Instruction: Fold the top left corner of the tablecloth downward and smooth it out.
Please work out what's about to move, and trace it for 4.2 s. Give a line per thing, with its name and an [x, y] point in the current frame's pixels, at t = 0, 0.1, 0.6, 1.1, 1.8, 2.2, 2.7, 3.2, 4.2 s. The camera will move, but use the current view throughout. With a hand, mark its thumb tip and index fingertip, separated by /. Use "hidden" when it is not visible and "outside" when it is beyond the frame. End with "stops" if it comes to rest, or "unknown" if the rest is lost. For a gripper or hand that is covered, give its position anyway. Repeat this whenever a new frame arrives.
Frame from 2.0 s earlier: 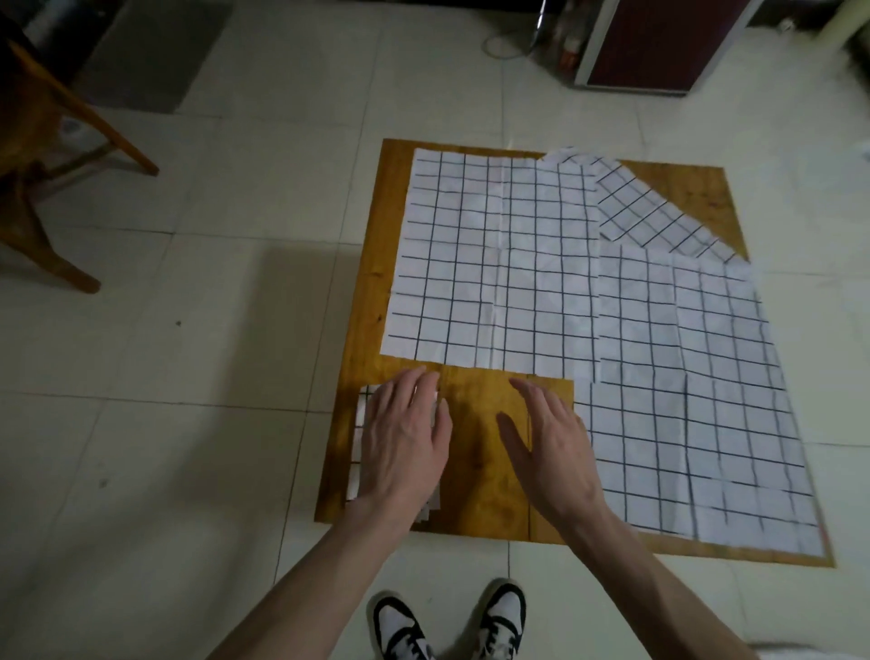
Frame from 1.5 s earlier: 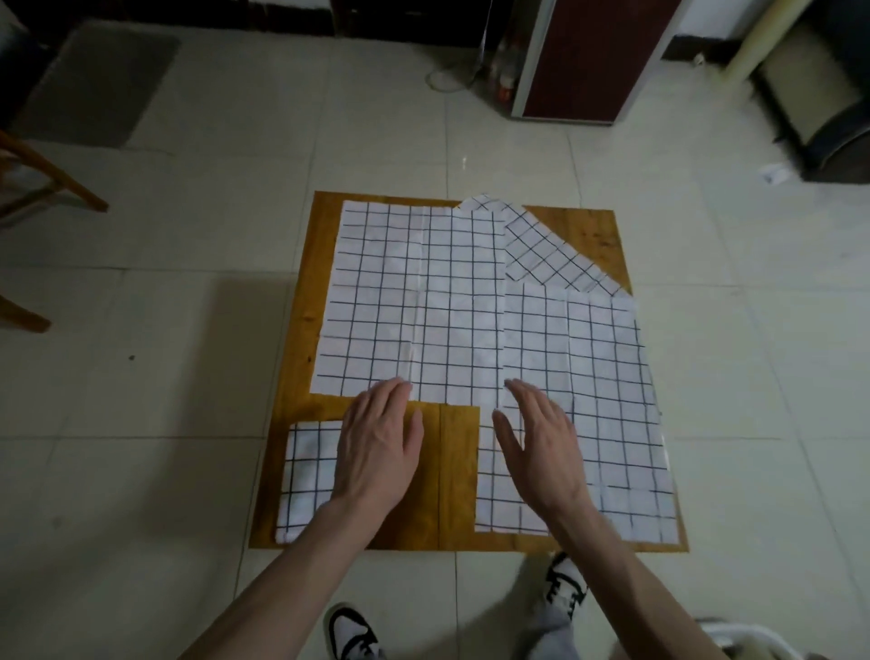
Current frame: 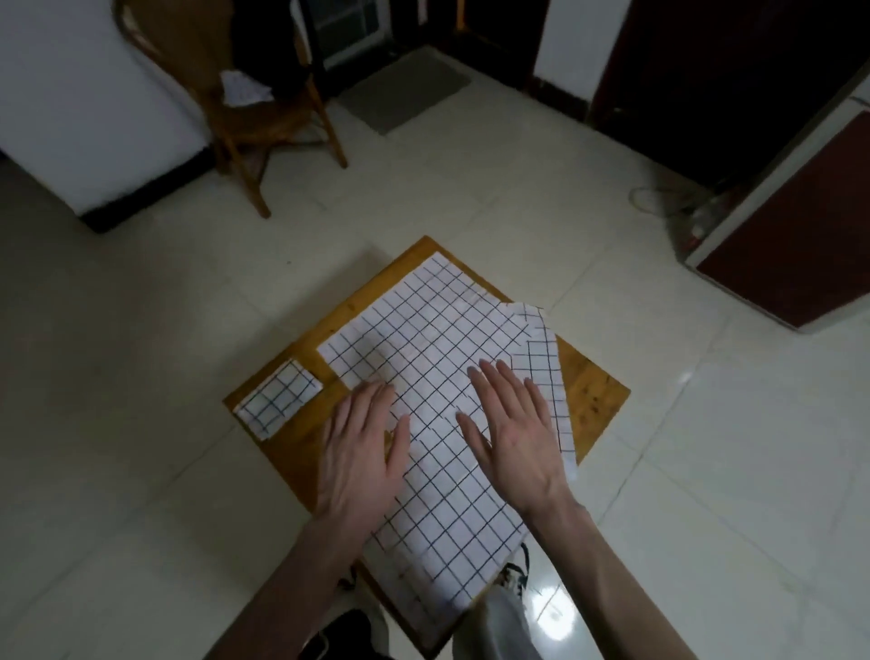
white checked tablecloth: [424, 333] [424, 333] [424, 333] [424, 333] [424, 333] [427, 346] [432, 338] [441, 345] [444, 347]
left hand: [404, 417]/[390, 390] [422, 424]/[407, 397] [422, 437]/[399, 411] [445, 374]/[417, 360] [428, 360]/[411, 358] [463, 365]/[445, 360] [453, 366]/[430, 363] [443, 364]/[420, 355] [422, 368]/[418, 364]
right hand: [465, 412]/[478, 369] [474, 419]/[480, 375] [477, 430]/[473, 385] [502, 356]/[488, 327] [462, 332]/[452, 319] [450, 327]/[438, 315] [464, 337]/[460, 324] [471, 359]/[467, 351] [457, 328]/[452, 326]

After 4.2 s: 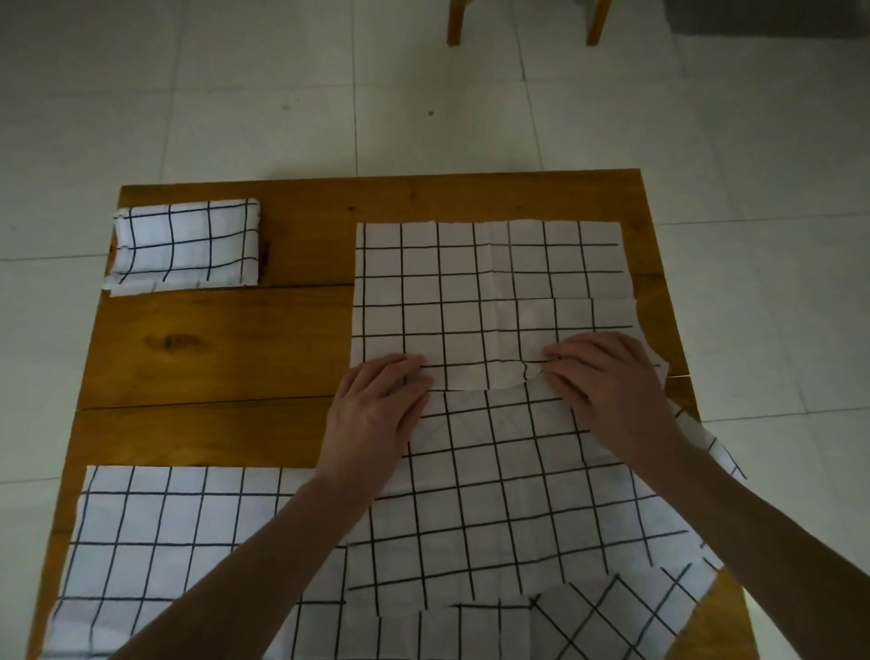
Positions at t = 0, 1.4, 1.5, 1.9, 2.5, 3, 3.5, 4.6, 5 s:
white checked tablecloth: [500, 381] [491, 359] [490, 372] [483, 389] [487, 389] [485, 389] [485, 388] [490, 390] [462, 389]
left hand: [425, 393]/[428, 378] [305, 471]/[361, 408] [306, 494]/[362, 425] [334, 505]/[358, 473] [445, 539]/[433, 470] [435, 549]/[419, 474] [436, 550]/[420, 474] [495, 525]/[472, 453] [436, 517]/[414, 451]
right hand: [551, 374]/[546, 361] [633, 449]/[624, 433] [635, 467]/[621, 448] [637, 486]/[625, 452] [459, 539]/[470, 470] [597, 517]/[624, 452] [604, 509]/[641, 450] [620, 444]/[636, 424] [539, 448]/[555, 403]

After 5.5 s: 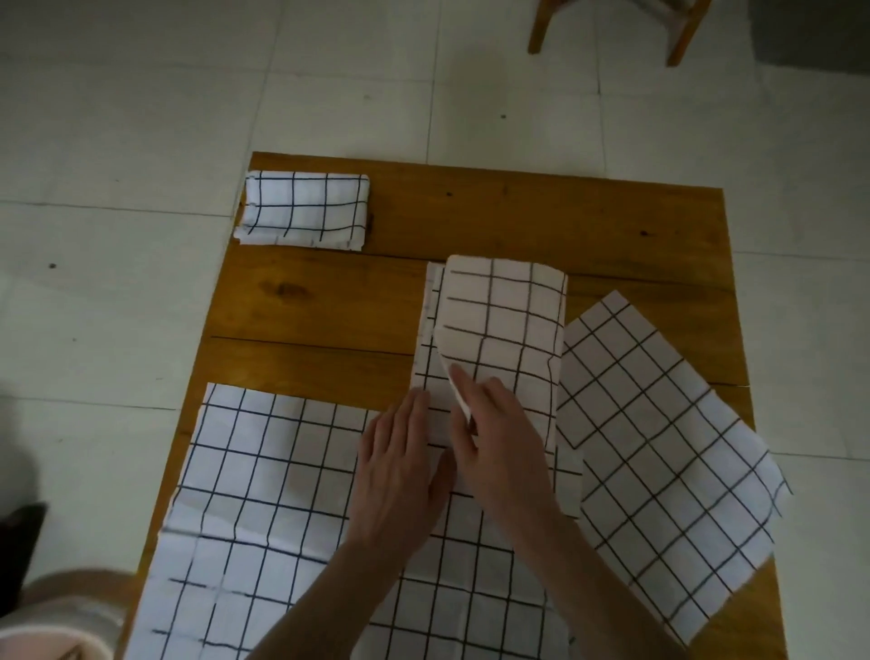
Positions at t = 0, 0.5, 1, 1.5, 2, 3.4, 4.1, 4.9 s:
white checked tablecloth: [495, 351] [484, 357] [487, 356] [535, 322] [556, 344] [549, 349] stops
left hand: [451, 450]/[420, 396] [430, 458]/[419, 399] [433, 445]/[418, 397] [468, 442]/[449, 389] [502, 438]/[489, 379] [484, 442]/[474, 383] [497, 449]/[477, 392] [529, 457]/[530, 403]
right hand: [452, 411]/[455, 363] [420, 441]/[432, 378] [552, 316]/[569, 306] [590, 364]/[585, 371] [586, 415]/[577, 427] [540, 464]/[565, 408] [618, 433]/[652, 406] [604, 392]/[629, 379]

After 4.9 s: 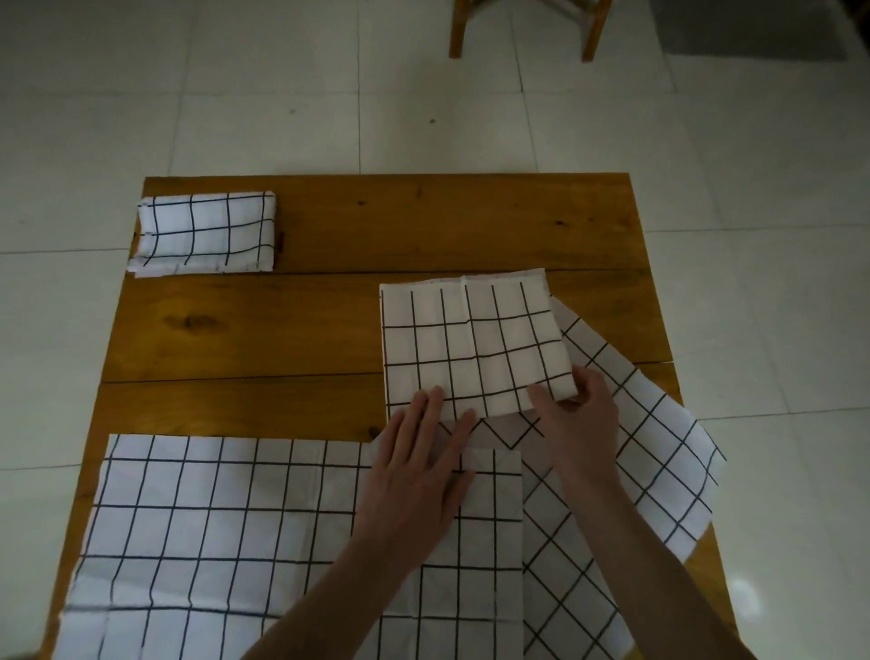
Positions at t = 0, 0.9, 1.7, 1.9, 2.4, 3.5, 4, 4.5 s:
white checked tablecloth: [473, 344] [423, 345] [425, 350] [440, 351] [472, 360] [474, 364] [474, 364] [489, 365]
left hand: [467, 464]/[462, 408] [419, 461]/[392, 402] [413, 453]/[400, 408] [411, 447]/[391, 400] [445, 457]/[426, 403] [445, 460]/[430, 408] [439, 400]/[404, 388] [429, 383]/[413, 371]
right hand: [532, 386]/[555, 370] [429, 421]/[430, 381] [444, 324]/[455, 313] [468, 336]/[469, 341] [507, 386]/[486, 415] [514, 457]/[534, 402] [521, 405]/[536, 397] [510, 386]/[555, 355]

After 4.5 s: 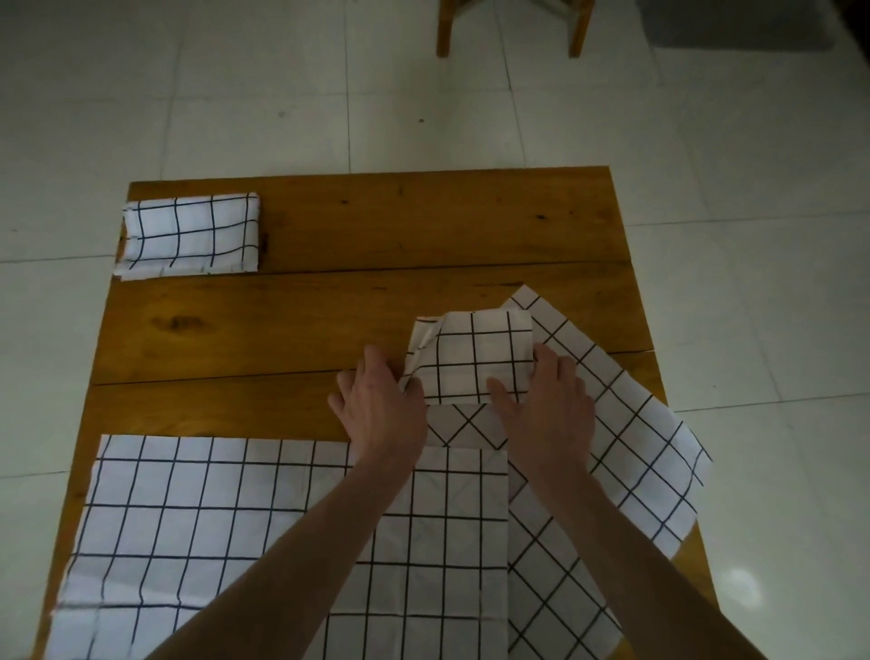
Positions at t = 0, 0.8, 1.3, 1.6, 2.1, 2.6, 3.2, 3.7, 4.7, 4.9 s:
white checked tablecloth: [472, 358] [484, 377] [607, 597] hidden hidden hidden hidden hidden hidden outside
left hand: [412, 377]/[396, 366] [456, 353]/[455, 330] [415, 484]/[419, 535] unknown
right hand: [493, 379]/[537, 347] [501, 358]/[493, 346] [625, 421]/[599, 412] unknown

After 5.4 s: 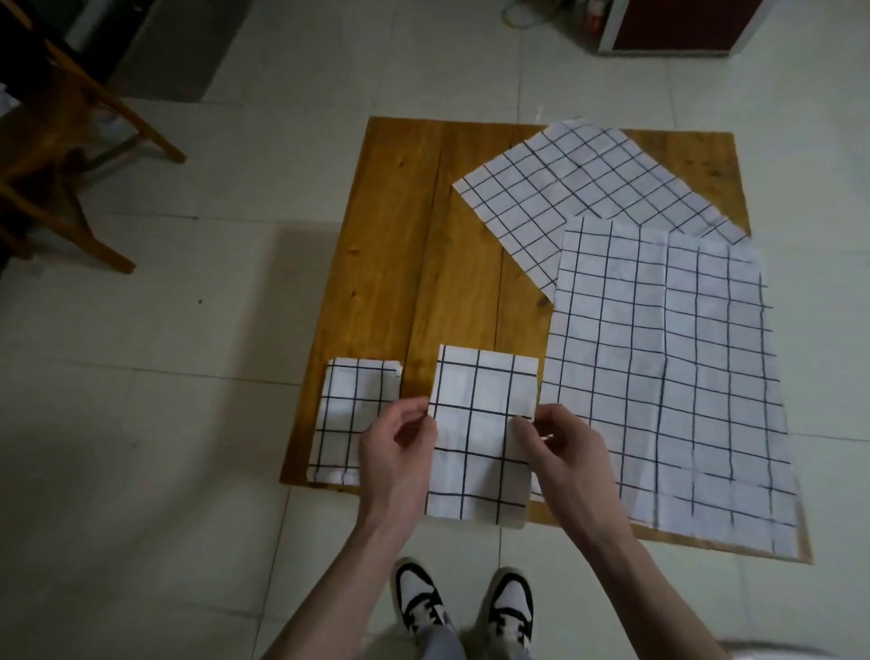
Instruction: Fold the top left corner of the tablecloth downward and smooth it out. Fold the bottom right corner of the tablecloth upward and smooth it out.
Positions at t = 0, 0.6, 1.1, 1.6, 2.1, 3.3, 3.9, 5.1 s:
left hand: [431, 420]/[431, 398] [437, 422]/[434, 400] [443, 421]/[432, 394] [458, 422]/[444, 390] [551, 499]/[491, 357] unknown
right hand: [518, 419]/[514, 429] [504, 415]/[509, 415] [496, 421]/[510, 414] [551, 437]/[570, 390] outside unknown

